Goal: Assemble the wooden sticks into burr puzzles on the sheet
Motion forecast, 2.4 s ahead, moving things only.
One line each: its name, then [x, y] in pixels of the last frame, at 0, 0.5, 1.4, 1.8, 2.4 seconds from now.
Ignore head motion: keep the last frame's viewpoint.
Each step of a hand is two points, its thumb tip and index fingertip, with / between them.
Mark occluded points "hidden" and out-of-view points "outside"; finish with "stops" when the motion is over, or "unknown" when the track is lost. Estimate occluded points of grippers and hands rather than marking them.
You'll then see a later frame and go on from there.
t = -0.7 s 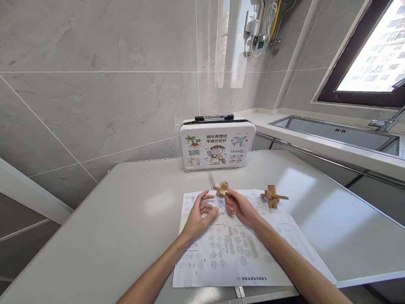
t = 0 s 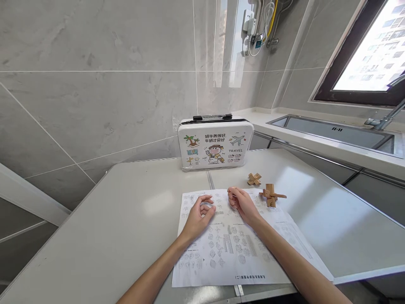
left hand: [215, 207]/[213, 199] [215, 208]/[215, 204] [217, 208]/[217, 207] stops
right hand: [229, 188]/[230, 194] [240, 181]/[255, 171] [244, 184]/[257, 175] [243, 186]/[255, 179] [235, 190]/[245, 183]

